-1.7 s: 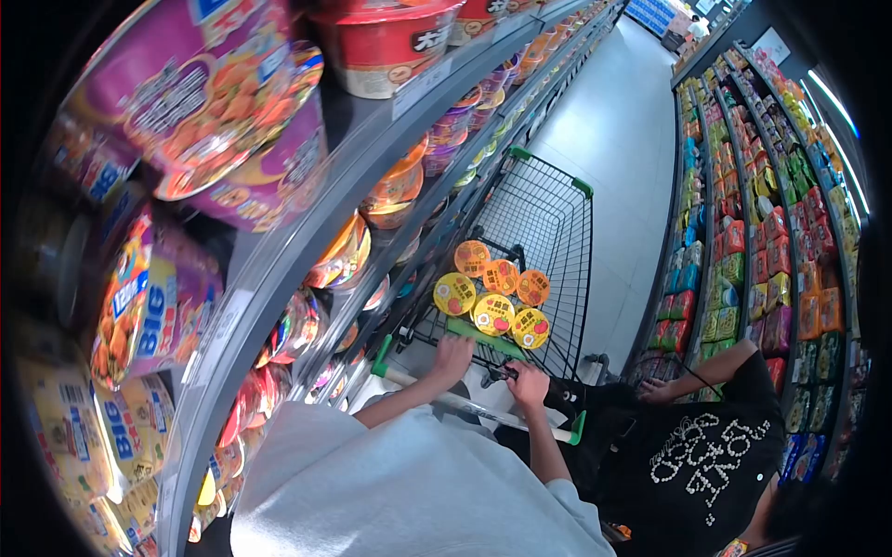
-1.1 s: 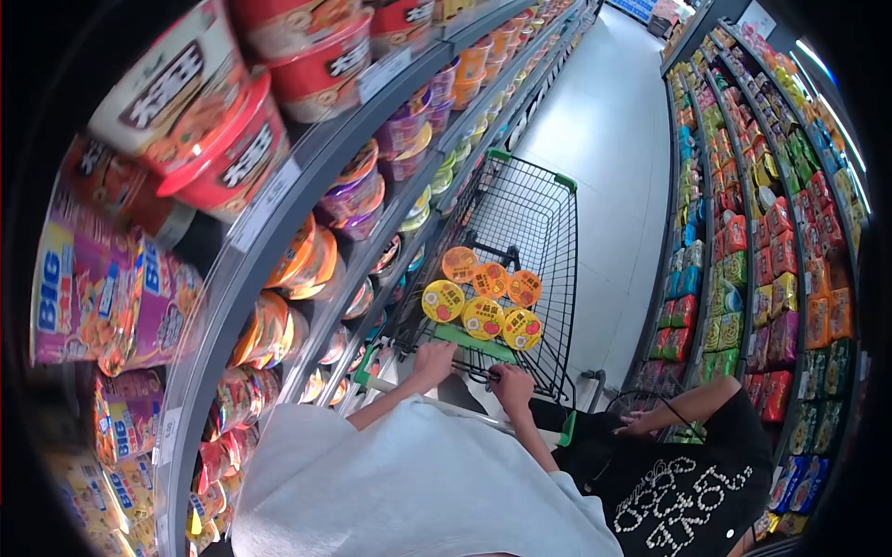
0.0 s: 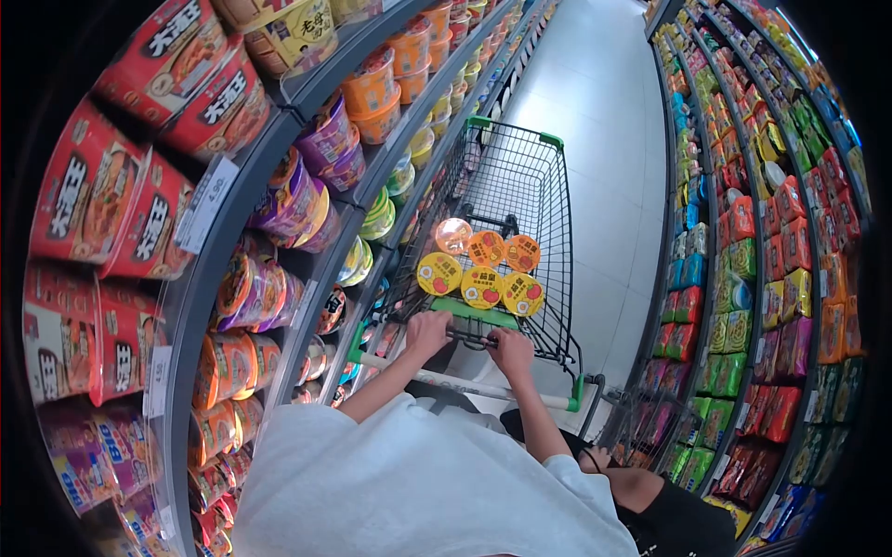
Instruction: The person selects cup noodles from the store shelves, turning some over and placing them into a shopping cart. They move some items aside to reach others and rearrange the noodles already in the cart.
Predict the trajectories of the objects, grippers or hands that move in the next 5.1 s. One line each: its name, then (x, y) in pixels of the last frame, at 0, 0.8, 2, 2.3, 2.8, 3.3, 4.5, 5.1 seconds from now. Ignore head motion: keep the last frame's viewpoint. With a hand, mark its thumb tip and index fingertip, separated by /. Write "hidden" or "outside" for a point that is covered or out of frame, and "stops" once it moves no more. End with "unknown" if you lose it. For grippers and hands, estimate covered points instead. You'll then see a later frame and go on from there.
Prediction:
shopping cart with green trim: (495, 251) (511, 180) (539, 113) (543, 102) (551, 83) (557, 70) (561, 35) (568, 30)
left hand: (450, 338)/(446, 324) (479, 267)/(478, 259) (514, 174)/(514, 169) (518, 156)/(519, 151) (528, 128)/(528, 121) (538, 108)/(537, 101) (555, 67)/(552, 63) (560, 53)/(557, 49)
right hand: (485, 343)/(494, 340) (518, 273)/(524, 270) (546, 179)/(552, 178) (546, 163)/(553, 163) (552, 134)/(559, 134) (562, 113)/(567, 111) (575, 68)/(577, 66) (579, 59)/(580, 55)

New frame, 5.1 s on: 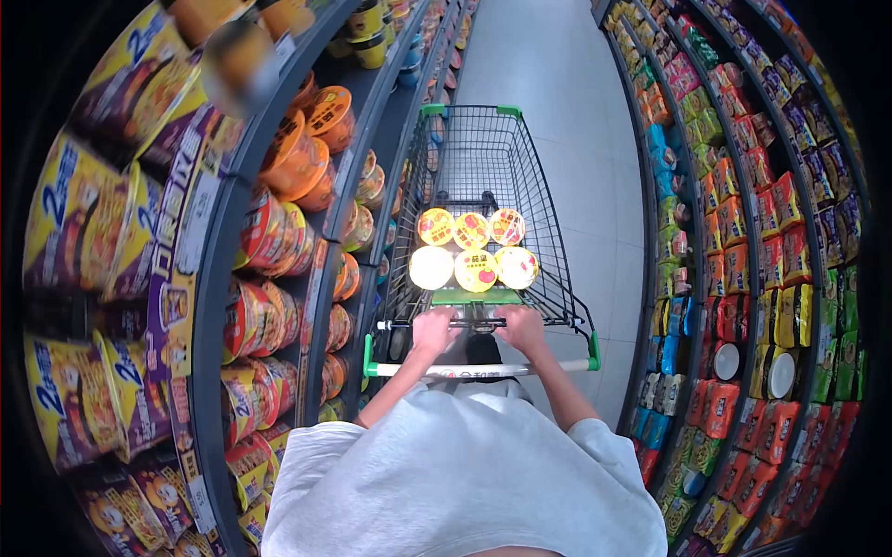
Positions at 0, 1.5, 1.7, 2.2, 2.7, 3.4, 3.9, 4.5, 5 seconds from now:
shopping cart with green trim: (475, 226) (489, 176) (490, 174) (489, 175) (489, 176) (492, 174) (494, 165) (490, 165) (481, 161)
orange noodle cup: (329, 114) (331, 117) (337, 119) (346, 104) (366, 114) (478, 192) (500, 179) (518, 187) (518, 187)
left hand: (457, 331)/(452, 321) (339, 76)/(327, 74) (340, 85)/(322, 95) (350, 99)/(323, 84) (366, 113)/(349, 99) (458, 180)/(456, 194) (494, 179)/(476, 186) (491, 199)/(487, 193) (465, 240)/(461, 235)
right hand: (497, 330)/(499, 318) (503, 277)/(508, 264) (504, 280)/(509, 267) (504, 277)/(509, 265) (505, 277)/(510, 264) (505, 275)/(509, 261) (502, 264)/(509, 257) stops

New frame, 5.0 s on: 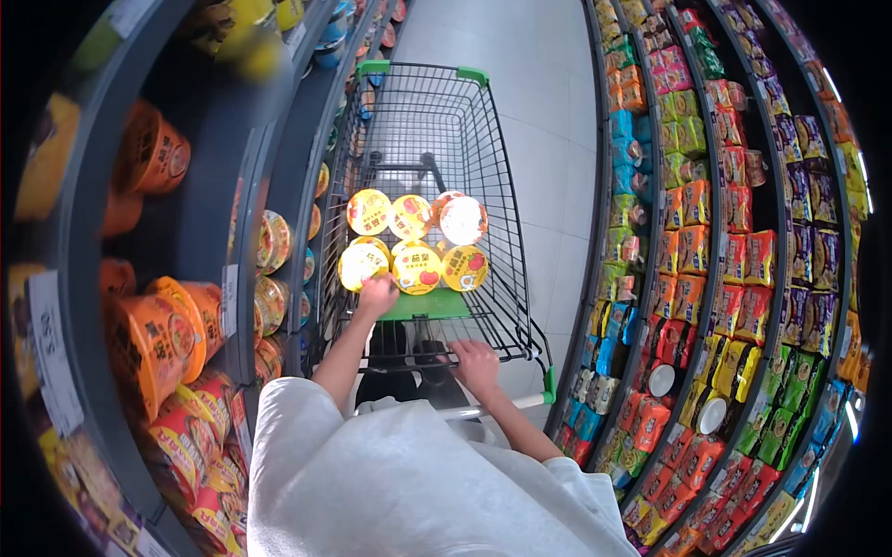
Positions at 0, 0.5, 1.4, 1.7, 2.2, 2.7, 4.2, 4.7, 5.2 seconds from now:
shopping cart with green trim: (421, 212) (426, 224) (445, 253) (443, 250) (446, 252) (445, 252) (430, 208) stops
orange noodle cup: (153, 345) (153, 345) (153, 345) (153, 345) (143, 344) (146, 360) (408, 220) (418, 219) (419, 217)
left hand: (396, 293)/(392, 283) (408, 333)/(400, 317) (419, 350)/(404, 334) (296, 359)/(264, 354) (147, 388)/(187, 347) (184, 396)/(184, 350) (401, 222)/(373, 220) (405, 224)/(397, 206) (403, 280)/(404, 260)

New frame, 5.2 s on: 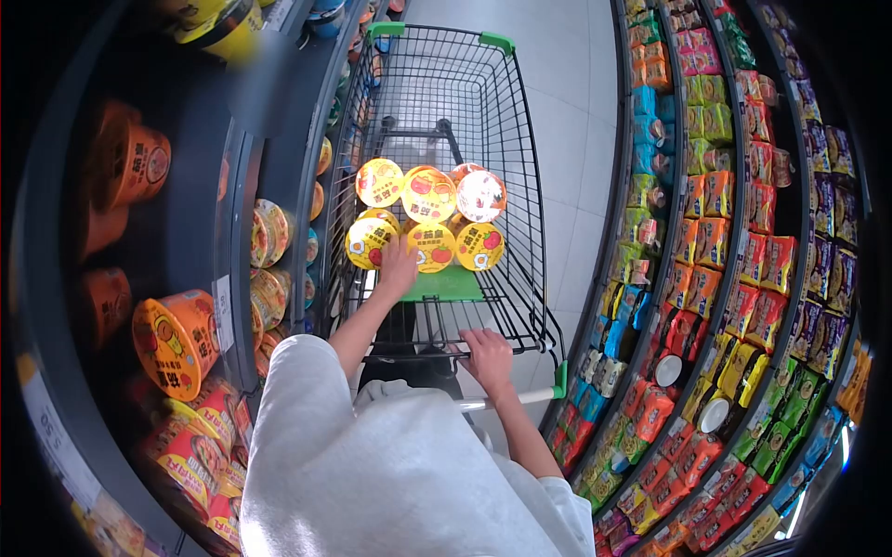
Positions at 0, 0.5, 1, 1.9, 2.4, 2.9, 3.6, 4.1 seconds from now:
shopping cart with green trim: (435, 188) (434, 214) (443, 236) (449, 252) (447, 251) (451, 246) (443, 213) (440, 193)
orange noodle cup: (178, 338) (178, 338) (178, 338) (184, 350) (225, 383) (303, 397) (388, 213) (379, 185)
left hand: (412, 265)/(413, 244) (409, 295)/(405, 276) (194, 340)/(163, 324) (178, 333)/(131, 336) (224, 370)/(176, 359) (308, 407)/(264, 386) (378, 221)/(380, 222) (364, 199)/(365, 206)

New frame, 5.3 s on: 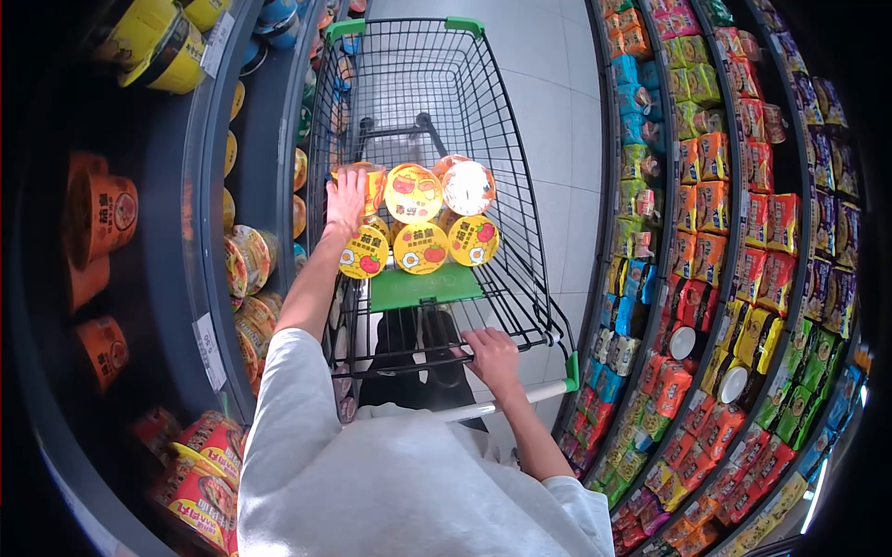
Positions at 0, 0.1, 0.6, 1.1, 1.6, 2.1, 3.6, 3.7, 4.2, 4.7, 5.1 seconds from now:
shopping cart with green trim: (421, 188) (419, 188) (419, 188) (420, 190) (416, 189) (411, 188) (413, 171) stops
lime-green noodle bowl: (248, 260) (248, 260) (248, 260) (248, 260) (248, 260) (248, 260) (247, 261) (249, 260) (247, 260) (323, 229) (442, 269)
left hand: (354, 214)/(360, 169) (358, 211)/(359, 167) (382, 220)/(365, 198) (377, 222)/(366, 191) (390, 296)/(373, 267) (388, 333)/(367, 321) (237, 287)/(238, 284) (237, 288)/(240, 282) (240, 289)/(245, 281) (305, 264)/(306, 262) (397, 280)/(400, 274)
right hand: (456, 349)/(467, 339) (455, 348)/(467, 338) (457, 349)/(468, 338) (457, 346)/(468, 338) (456, 353)/(467, 341) (461, 353)/(471, 338) (459, 333)/(467, 310) (461, 332)/(466, 313) (458, 330)/(466, 311) (462, 352)/(463, 303) (469, 288)/(479, 239)

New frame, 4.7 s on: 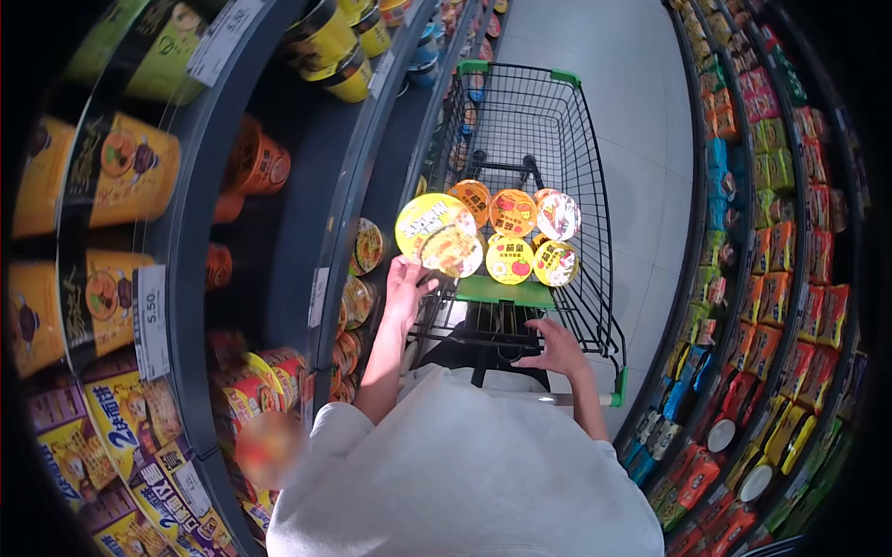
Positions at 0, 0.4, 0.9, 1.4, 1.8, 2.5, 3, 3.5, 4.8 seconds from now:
lime-green noodle bowl: (438, 235) (519, 292) (513, 274) (514, 242) (537, 162) (550, 170) stops
lime-green noodle bowl: (364, 246) (364, 246) (364, 246) (364, 246) (364, 246) (364, 246) (364, 246) (366, 244) (381, 240)
left hand: (416, 258)/(417, 257) (483, 291)/(487, 288) (486, 283)/(490, 279) (489, 246)/(477, 234) (527, 163)/(508, 159) (540, 180)/(529, 167) (479, 245)/(480, 230) (360, 221)/(341, 219) (382, 242)/(361, 246)
right hand: (518, 365)/(530, 326) (538, 311)/(555, 278) (542, 277)/(550, 270) (600, 244)/(607, 252) stops

